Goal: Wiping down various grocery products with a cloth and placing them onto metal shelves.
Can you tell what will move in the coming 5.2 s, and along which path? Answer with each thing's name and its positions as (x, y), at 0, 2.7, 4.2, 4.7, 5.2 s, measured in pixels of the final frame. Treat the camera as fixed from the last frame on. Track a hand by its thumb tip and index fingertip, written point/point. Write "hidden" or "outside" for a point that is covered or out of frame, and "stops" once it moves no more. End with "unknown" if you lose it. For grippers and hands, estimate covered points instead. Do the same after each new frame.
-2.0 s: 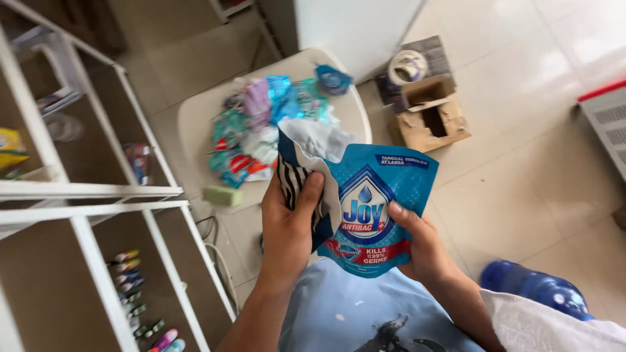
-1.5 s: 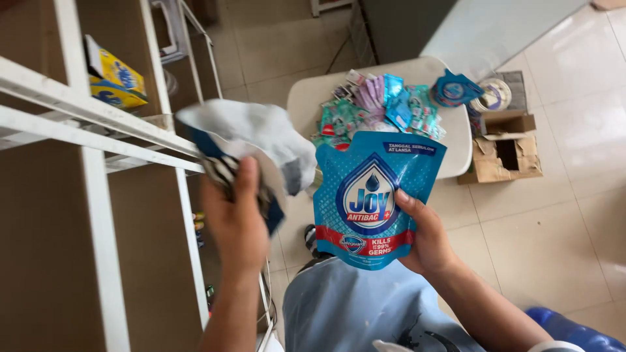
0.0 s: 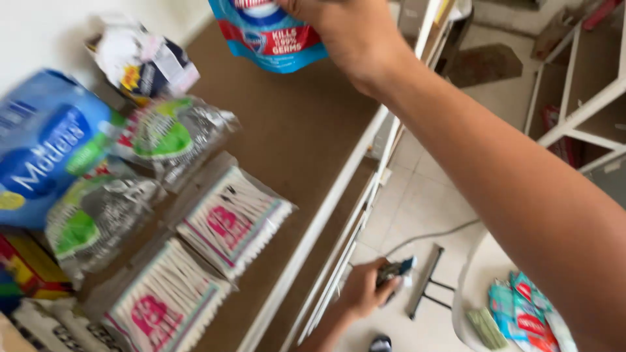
striped blue and white cloth: (395, 274) hidden (485, 330) (468, 321) (479, 332)

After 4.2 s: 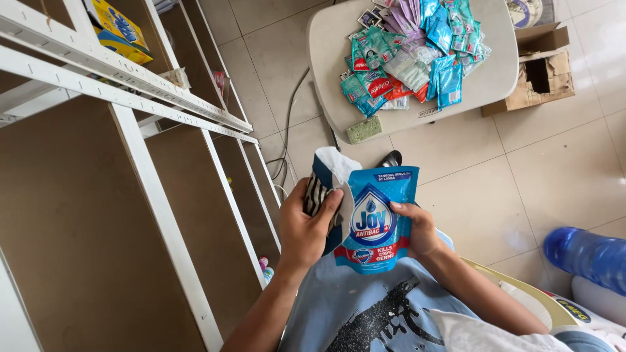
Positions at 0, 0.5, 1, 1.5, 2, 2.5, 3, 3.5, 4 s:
blue Joy dish soap pouch: (375, 219) (365, 219) (389, 222) (381, 222) (382, 217) (368, 209) (362, 206) (364, 203) (368, 217)
striped blue and white cloth: (329, 188) (312, 190) (323, 194) (268, 175) (336, 202) (336, 210) (339, 213) (326, 211) (327, 205)
left hand: (340, 193)/(333, 194) (320, 188)/(321, 192) (326, 188)/(327, 187) (269, 190)/(270, 167) (356, 238)/(349, 195) (354, 245)/(354, 189) (359, 251)/(361, 196) (346, 241)/(348, 189) (343, 237)/(348, 185)
right hand: (395, 204)/(368, 202) (391, 201)/(365, 200) (398, 196)/(371, 196) (422, 181)/(353, 177) (417, 188)/(355, 164) (373, 191)/(347, 171) (360, 189)/(331, 167) (370, 187)/(342, 175) (368, 189)/(348, 177)

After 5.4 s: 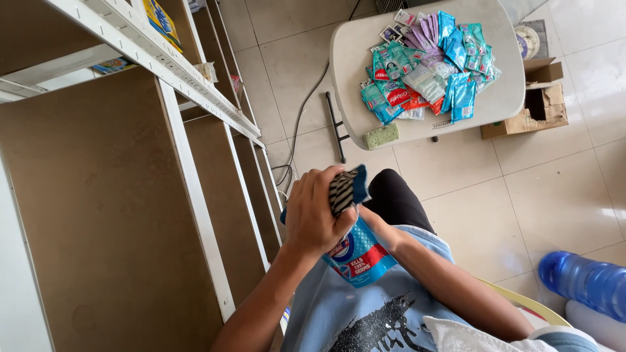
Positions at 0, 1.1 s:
blue Joy dish soap pouch: (354, 246) (382, 229)
left hand: (356, 201)/(340, 168) (372, 234)/(367, 175)
right hand: (351, 205)/(331, 208) (398, 202)/(359, 194)

